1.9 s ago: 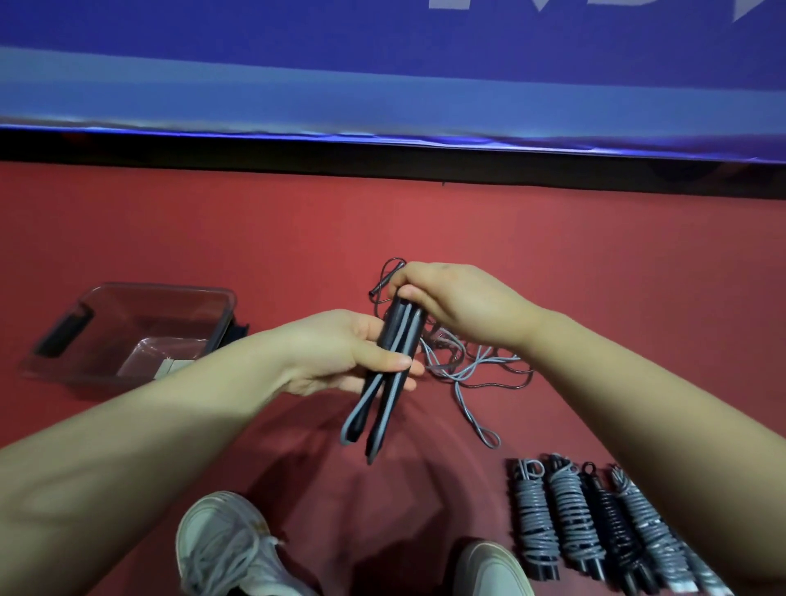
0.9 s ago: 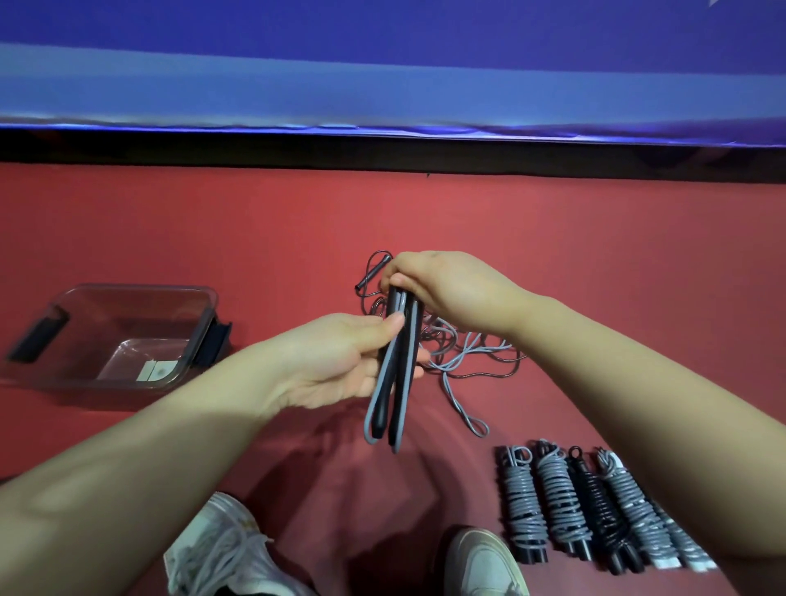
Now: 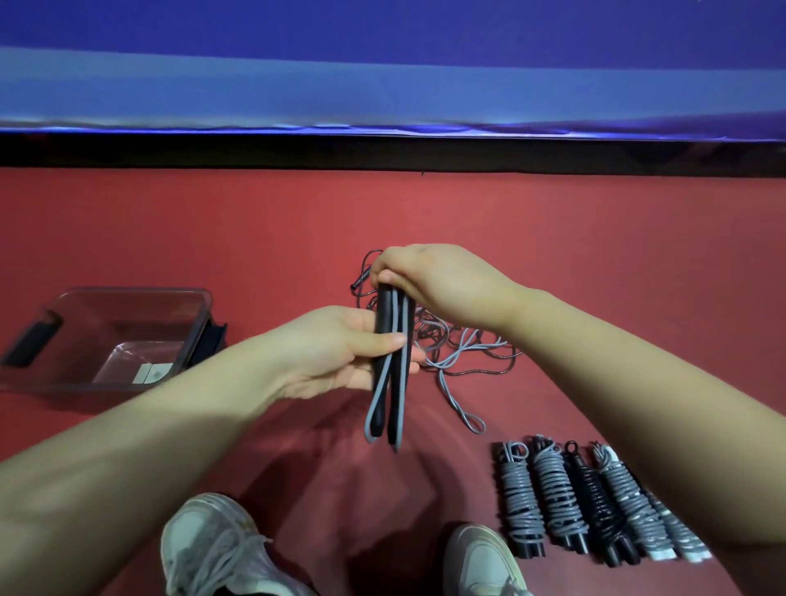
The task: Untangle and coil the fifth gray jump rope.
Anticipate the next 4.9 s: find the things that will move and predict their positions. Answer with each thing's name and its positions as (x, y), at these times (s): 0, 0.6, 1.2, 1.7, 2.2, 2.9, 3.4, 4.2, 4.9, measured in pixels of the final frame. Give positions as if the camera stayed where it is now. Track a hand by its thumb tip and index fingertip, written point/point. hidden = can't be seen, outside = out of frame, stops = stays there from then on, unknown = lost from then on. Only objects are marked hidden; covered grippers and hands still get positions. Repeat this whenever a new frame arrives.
gray jump rope with black handles: (391, 361) (382, 368) (355, 370) (350, 327) (346, 348) (367, 327) (360, 287) (368, 307) (346, 288)
left hand: (414, 341)/(406, 339) (408, 355)/(408, 351) (378, 365)/(382, 364) (348, 289)/(346, 304) (357, 351)/(327, 306) (379, 330)/(386, 320) (348, 294)/(351, 273) (372, 285)/(380, 260) (313, 272)/(320, 261)
right hand: (376, 269)/(370, 274) (387, 303)/(377, 275) (378, 291)/(377, 285) (381, 243)/(404, 265) (362, 159)/(371, 209) (483, 215)/(474, 281) (386, 267)/(375, 305) (367, 263)/(375, 292) (397, 282)/(408, 305)

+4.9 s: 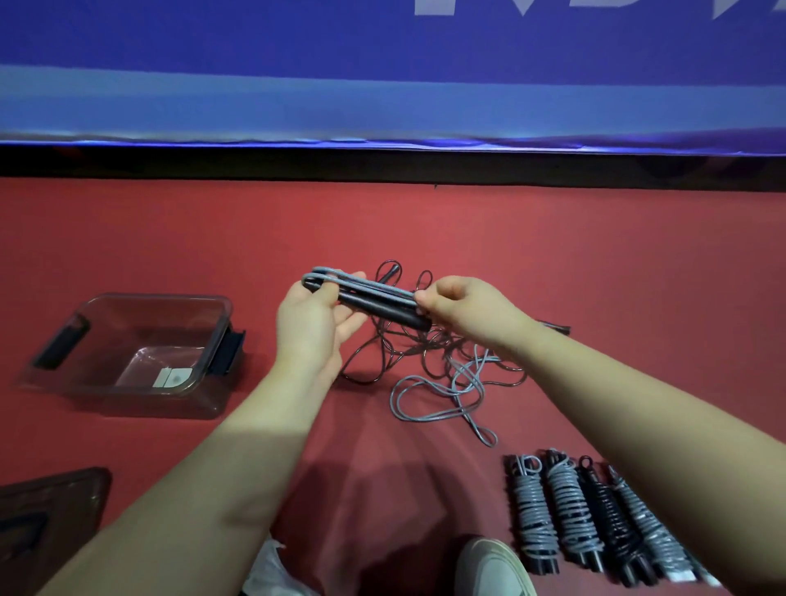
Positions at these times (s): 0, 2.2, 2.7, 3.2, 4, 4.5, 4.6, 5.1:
gray jump rope with black handles: (366, 299) (369, 383) (393, 385) (352, 372) (344, 343) (302, 299) (304, 301) (397, 340)
right hand: (415, 293)/(425, 316) (383, 315)/(396, 314) (385, 306)/(413, 312) (408, 339)/(392, 298) (420, 304)/(410, 299) (415, 310)/(421, 319) (416, 299)/(426, 315) (405, 319)/(428, 327)

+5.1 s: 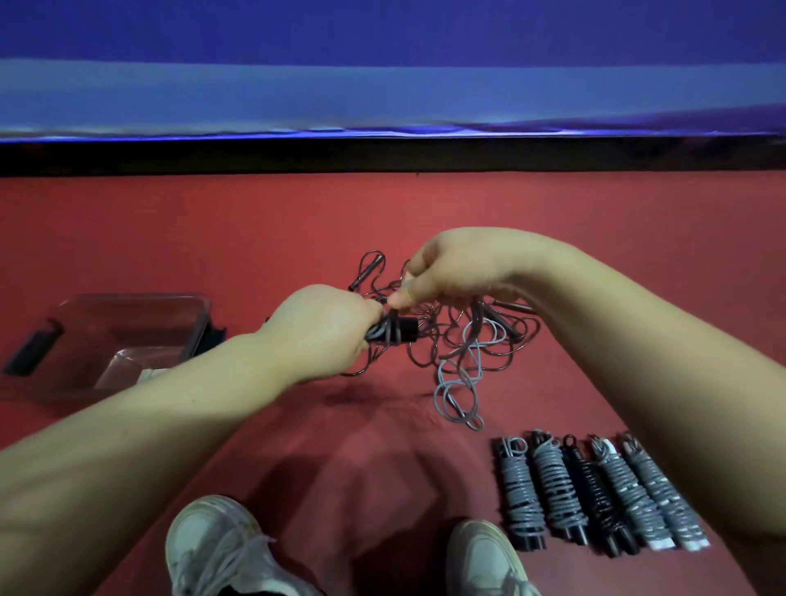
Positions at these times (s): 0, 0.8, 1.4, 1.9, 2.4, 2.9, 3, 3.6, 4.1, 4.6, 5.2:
gray jump rope with black handles: (376, 329) (374, 375) (336, 255) (321, 216) (312, 186) (273, 114) (263, 116) (303, 151) (370, 294) (387, 280) (358, 196)
left hand: (371, 327)/(372, 311) (391, 387)/(391, 367) (361, 248)/(368, 231) (347, 202)/(352, 192) (340, 175)/(340, 172) (301, 91)/(299, 86) (289, 101)/(286, 95) (319, 164)/(329, 142) (376, 315)/(369, 303) (410, 307)/(394, 263) (383, 195)/(405, 165)
right hand: (381, 307)/(405, 315) (397, 319)/(419, 329) (382, 255)/(383, 258) (472, 254)/(461, 268) (461, 208)/(470, 142) (349, 129)/(334, 145) (377, 154)/(365, 172) (395, 173)/(399, 170) (381, 250)/(391, 229) (398, 252)/(397, 288) (398, 230)/(410, 229)

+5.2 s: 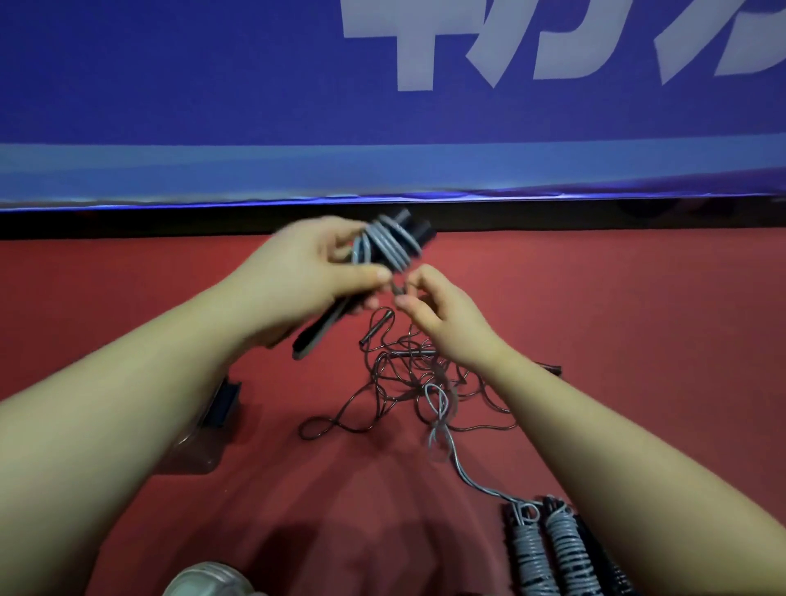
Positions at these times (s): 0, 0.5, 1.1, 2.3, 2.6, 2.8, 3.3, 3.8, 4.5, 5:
gray jump rope with black handles: (364, 273) (316, 221) (315, 234) (301, 211) (268, 212) (298, 233) (322, 230) (300, 220) (332, 280) (396, 353)
left hand: (384, 275)/(402, 251) (331, 218)/(333, 208) (334, 228)/(338, 219) (316, 203)/(317, 194) (285, 200)/(280, 191) (310, 222)/(309, 210) (338, 223)/(338, 213) (311, 210)/(307, 200) (345, 304)/(340, 275) (407, 376)/(404, 318)
right hand: (400, 298)/(410, 299) (432, 236)/(423, 269) (428, 301)/(432, 322) (410, 264)/(396, 277) (391, 249)/(379, 276) (404, 263)/(394, 287) (364, 247)/(354, 259) (423, 294)/(412, 309) (350, 244)/(370, 233) (402, 291)/(426, 314)

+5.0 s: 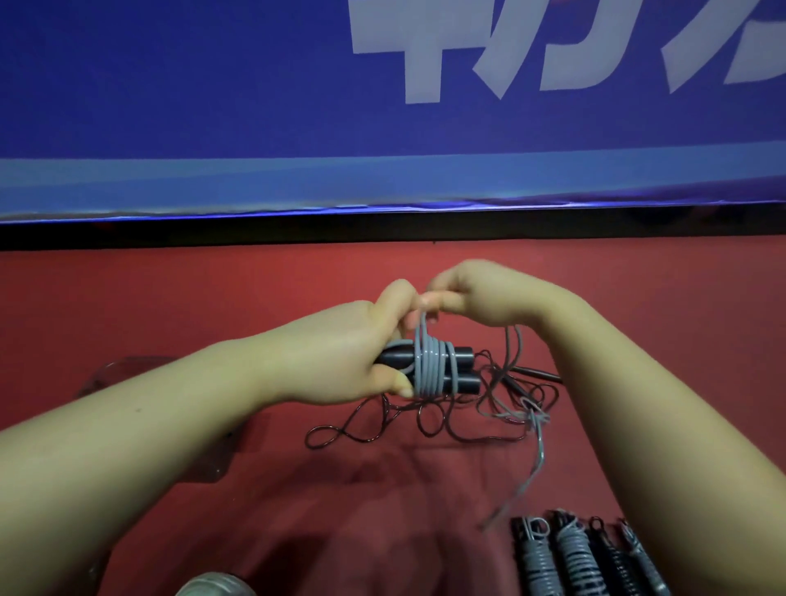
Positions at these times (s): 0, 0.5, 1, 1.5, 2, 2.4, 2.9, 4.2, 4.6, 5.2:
gray jump rope with black handles: (403, 364) (354, 283) (362, 320) (355, 286) (345, 261) (340, 256) (355, 275) (346, 223) (359, 228) (352, 206)
left hand: (414, 387)/(410, 329) (371, 271)/(349, 242) (388, 319)/(356, 292) (352, 302)/(351, 303) (342, 277)/(348, 256) (334, 272)/(343, 246) (346, 291)/(359, 262) (338, 241)/(351, 211) (350, 245)/(350, 209) (335, 224)/(331, 198)
right hand: (409, 301)/(432, 325) (399, 290)/(375, 293) (390, 283)/(390, 310) (397, 280)/(386, 293) (396, 302)/(386, 319) (395, 282)/(376, 302) (381, 305)/(386, 312) (370, 243)/(351, 246) (390, 283)/(390, 279) (454, 327)/(446, 334)

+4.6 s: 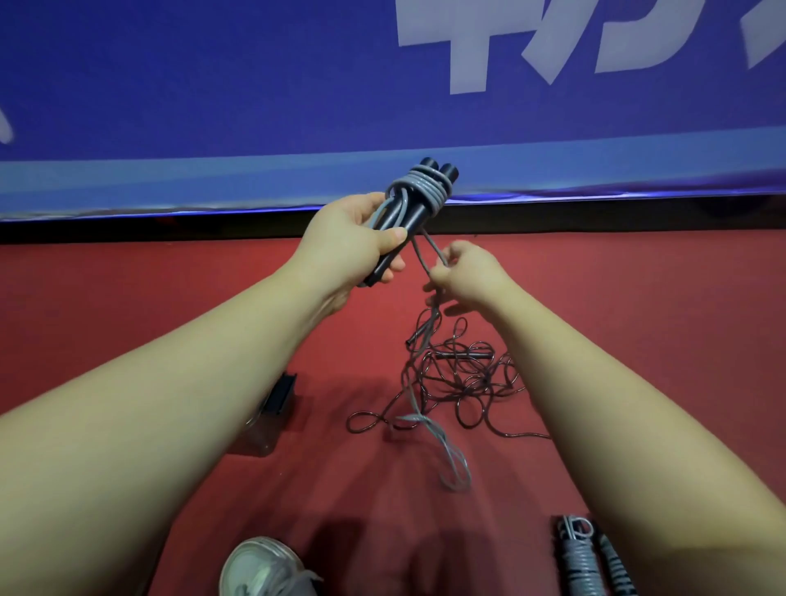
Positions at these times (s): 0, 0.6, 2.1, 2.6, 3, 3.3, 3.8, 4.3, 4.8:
gray jump rope with black handles: (407, 217) (399, 197) (376, 218) (400, 288) (434, 364) (448, 328) (386, 211) (409, 218) (382, 183)
left hand: (398, 234)/(399, 198) (385, 212)/(380, 187) (368, 238)/(373, 241) (389, 293)/(395, 280) (412, 368)/(432, 355) (430, 346)/(442, 329) (378, 225)/(391, 210) (405, 230)/(415, 227) (377, 195)/(391, 196)
right hand: (434, 273)/(434, 268) (497, 318)/(489, 325) (427, 263)/(425, 300) (408, 278)/(411, 269) (432, 338)/(438, 334) (444, 304)/(462, 328) (435, 271)/(422, 279) (402, 255)/(397, 257) (390, 209)/(389, 217)

